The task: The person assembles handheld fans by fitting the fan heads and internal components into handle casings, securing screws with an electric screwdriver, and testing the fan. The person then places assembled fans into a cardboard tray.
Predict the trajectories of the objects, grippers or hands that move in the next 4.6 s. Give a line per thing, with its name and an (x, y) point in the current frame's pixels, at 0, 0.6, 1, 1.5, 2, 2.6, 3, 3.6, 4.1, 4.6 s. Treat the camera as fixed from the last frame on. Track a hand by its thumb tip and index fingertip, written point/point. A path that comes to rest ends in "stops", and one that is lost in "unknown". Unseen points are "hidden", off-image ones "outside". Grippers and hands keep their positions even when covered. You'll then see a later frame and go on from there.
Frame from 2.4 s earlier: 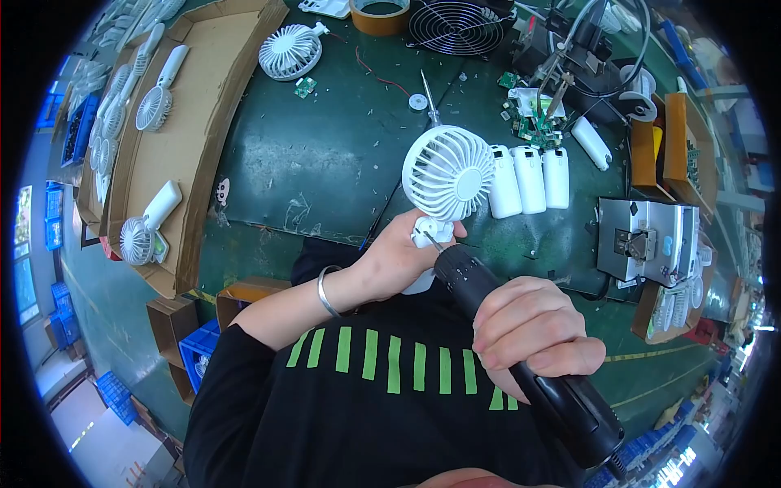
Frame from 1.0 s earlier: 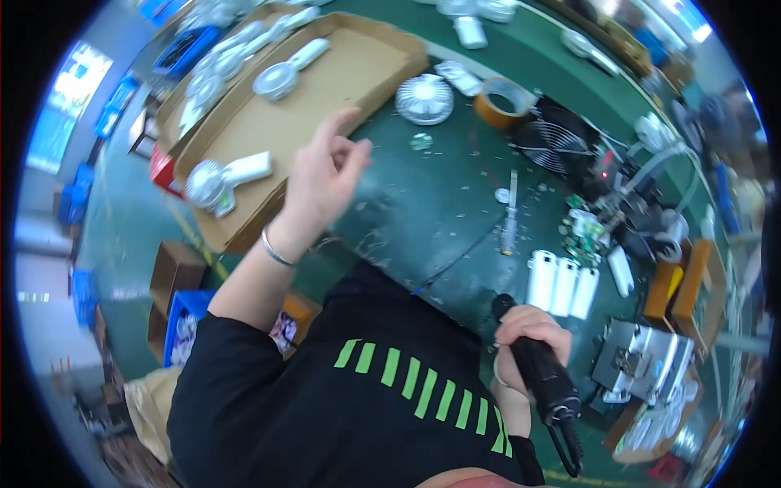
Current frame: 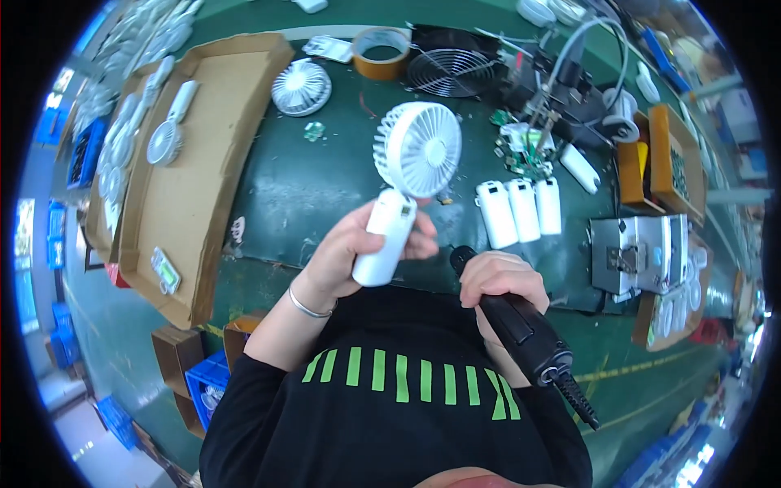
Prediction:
black electric screwdriver: (515, 320) (522, 303) (522, 300) (525, 293) (553, 314) (519, 334) (522, 342) (540, 324) (645, 282) (580, 258)
white handheld fan: (406, 183) (395, 197) (393, 196) (386, 196) (407, 219) (433, 234) (431, 233) (416, 232) (413, 225) (412, 221)
white fan handle cover: (386, 238) (393, 248) (413, 241) (403, 245) hidden hidden hidden hidden hidden (451, 266)
left hand: (370, 237)/(420, 207) (397, 241)/(427, 222) (408, 246)/(428, 207) (383, 243)/(423, 199) (414, 260)/(435, 236) (443, 273)/(450, 259) (440, 268)/(450, 257) (438, 277)/(443, 257) (430, 265)/(454, 234) (420, 239)/(426, 208)
right hand: (473, 294)/(494, 286) (474, 290)/(482, 264) (482, 291)/(482, 266) (485, 274)/(489, 257) (597, 372)/(572, 290) (558, 390)/(531, 330) (527, 378)/(548, 338) (579, 391)/(549, 314) (662, 345)/(666, 262) (583, 270)/(555, 264)

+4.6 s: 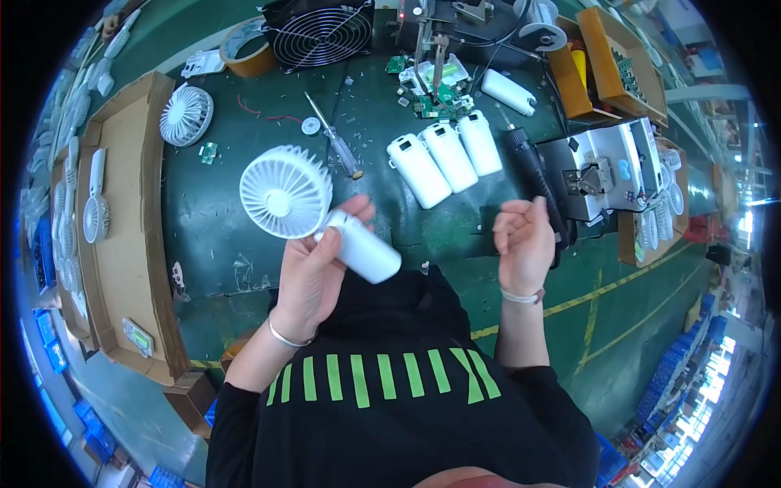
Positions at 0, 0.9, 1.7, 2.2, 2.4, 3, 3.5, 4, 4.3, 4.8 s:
white handheld fan: (314, 212) (318, 219) (327, 224) (275, 210) (271, 214) (254, 228) (243, 218) (249, 199) (251, 197) (260, 200)
white fan handle cover: (361, 251) (334, 245) (333, 178) (333, 178) (333, 178) (333, 178) (333, 178) (356, 170) (305, 215) (291, 239)
left hand: (330, 228)/(337, 188) (333, 224)/(330, 199) (315, 229)/(344, 207) (305, 227)/(326, 190) (310, 233)/(324, 187) (297, 234)/(300, 189) (280, 224)/(290, 190) (267, 205)/(280, 175) (260, 203)/(280, 178) (293, 207)/(286, 184)
right hand: (539, 202)/(505, 203) (350, 254)/(354, 208) (330, 194)/(338, 155) (343, 227)/(340, 217) (338, 231)/(334, 221) (328, 256)/(315, 228) (338, 256)/(309, 223) (378, 201)/(379, 158) (347, 250)/(338, 201) (333, 267)/(320, 224)

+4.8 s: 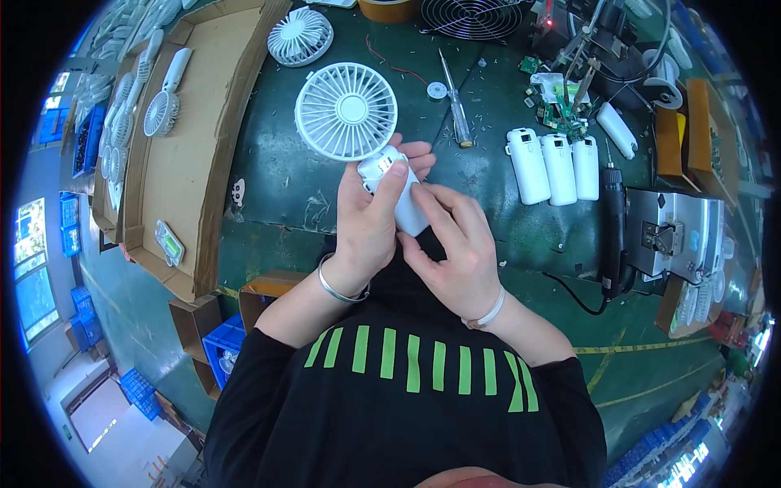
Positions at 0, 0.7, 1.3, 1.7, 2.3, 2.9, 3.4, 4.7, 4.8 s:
black electric screwdriver: (613, 228) (613, 228) (646, 280) (634, 301) (553, 353) (559, 358) (548, 356) (553, 277) (551, 280)
white handheld fan: (364, 144) (413, 159) (413, 169) (426, 186) (435, 195) (443, 195) (458, 206) outside outside
white fan handle cover: (399, 193) (447, 221) hidden hidden hidden hidden hidden hidden hidden
left hand: (398, 163)/(392, 138) (443, 208)/(453, 157) (423, 223)/(453, 185) (452, 228)/(469, 208) (458, 248)/(484, 213) (464, 250)/(490, 215) (473, 250)/(493, 227) (189, 45)/(189, 58) (184, 54)/(181, 67)
right hand: (415, 236)/(421, 189) (629, 279)/(608, 250) (715, 361)/(710, 275) (669, 390)/(663, 258) (520, 362)/(548, 353) (534, 379)/(564, 375) (521, 376)/(550, 366) (534, 279)/(533, 244) (528, 273)/(533, 246)

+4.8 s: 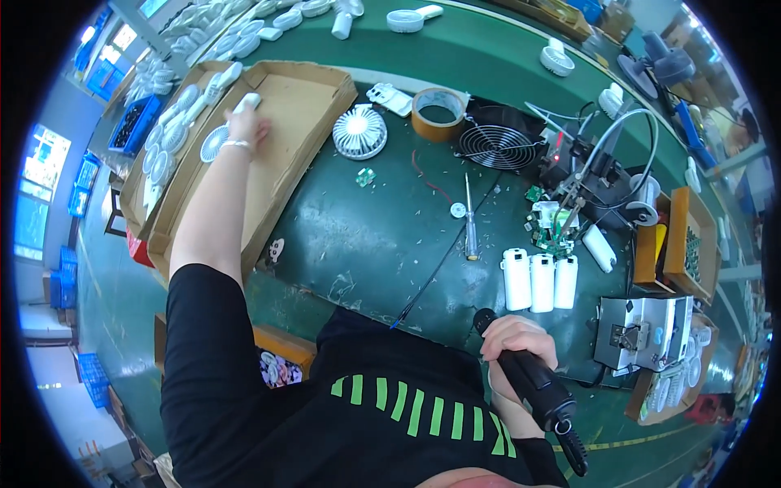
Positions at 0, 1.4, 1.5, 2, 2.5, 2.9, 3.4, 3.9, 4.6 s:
black electric screwdriver: (525, 371) (528, 372) (530, 370) (538, 369) (535, 371) (536, 376) (558, 383) (526, 396) (545, 405)
white handheld fan: (227, 132) (429, 252) (431, 255) (431, 267) (423, 279) (454, 275) (442, 283) (450, 292) (449, 294)
left hand: (245, 98)/(238, 109) (445, 315)/(444, 259) (446, 318)/(445, 262) (396, 304)/(451, 278) (380, 321)/(442, 307) (465, 346)/(464, 271) (453, 315)/(456, 298) (457, 321)/(461, 304) (462, 320)/(464, 311)
right hand: (505, 361)/(511, 341) (501, 357)/(507, 340) (502, 357)/(509, 340) (524, 376)/(519, 336) (521, 382)/(515, 339) (517, 370)/(515, 338) (561, 398)/(595, 356) (539, 453)/(537, 378) (561, 471)/(569, 393)

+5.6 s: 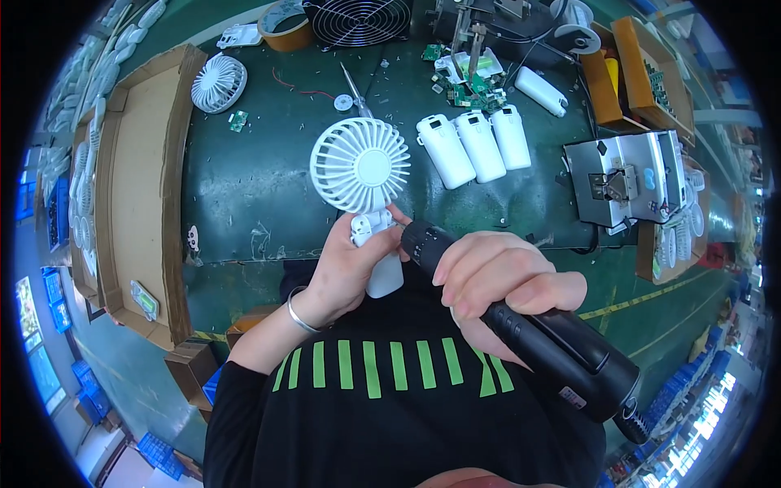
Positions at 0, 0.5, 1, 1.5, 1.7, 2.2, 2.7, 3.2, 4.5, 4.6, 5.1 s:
black electric screwdriver: (519, 320) (606, 206) (565, 185) stops
white handheld fan: (367, 201) (368, 185) (358, 170) (317, 189) (319, 187) (289, 194) (357, 195) (380, 188) (386, 182) (381, 184) (362, 191)
white fan handle cover: hidden hidden (391, 207) (384, 192) (381, 185) (373, 170) hidden hidden hidden hidden (403, 161)
left hand: (399, 229)/(402, 218) (364, 210)/(388, 188) (324, 193)/(353, 161) (323, 193)/(337, 187) (326, 192)/(338, 186) (287, 191)/(305, 180) (342, 202)/(377, 210) (346, 201)/(377, 205) (360, 213)/(371, 207) (361, 215)/(371, 209) (361, 214)/(374, 202)
right hand: (550, 384)/(529, 299) (596, 191)/(622, 186) (384, 220)/(411, 185) (347, 223)/(360, 202) (345, 224)/(361, 202) (359, 195)/(391, 147) (375, 166)/(380, 154) (411, 184)/(416, 142) (427, 167)/(423, 132) (421, 167)/(411, 136) (382, 176)/(382, 135)

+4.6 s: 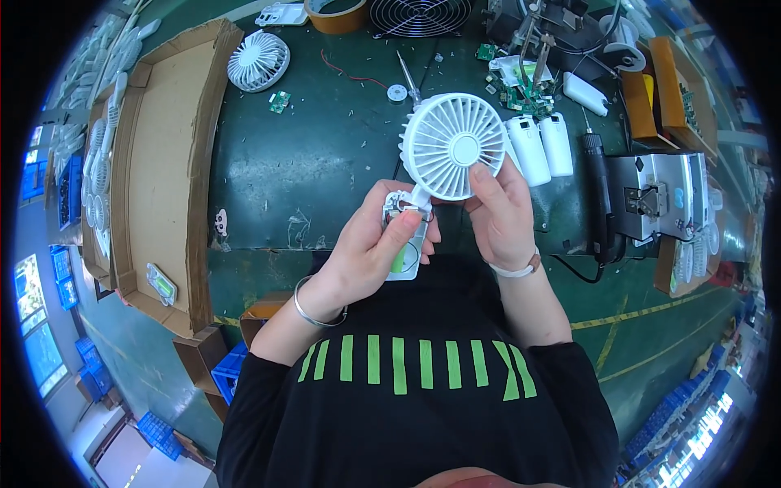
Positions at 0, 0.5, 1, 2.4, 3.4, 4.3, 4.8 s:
black electric screwdriver: (598, 195) (598, 195) (598, 195) (598, 195) (598, 195) (657, 190) (574, 322)
white handheld fan: (436, 181) (414, 186) (370, 159) (318, 157) (370, 163) (388, 186) (405, 187)
white fan handle cover: hidden (458, 160) (458, 160) (399, 178) (403, 221) hidden hidden
left hand: (415, 211)/(421, 205) (413, 210)/(422, 198) (387, 185)/(397, 147) (328, 163)/(349, 142) (404, 196)/(404, 148) (399, 235)/(422, 205) (434, 240)/(456, 201)
right hand: (479, 168)/(465, 135) (440, 173)/(436, 131) (418, 189)/(420, 179) (414, 214)/(421, 165) (622, 247)/(598, 223) (698, 255)/(640, 153) (551, 344)/(573, 323)

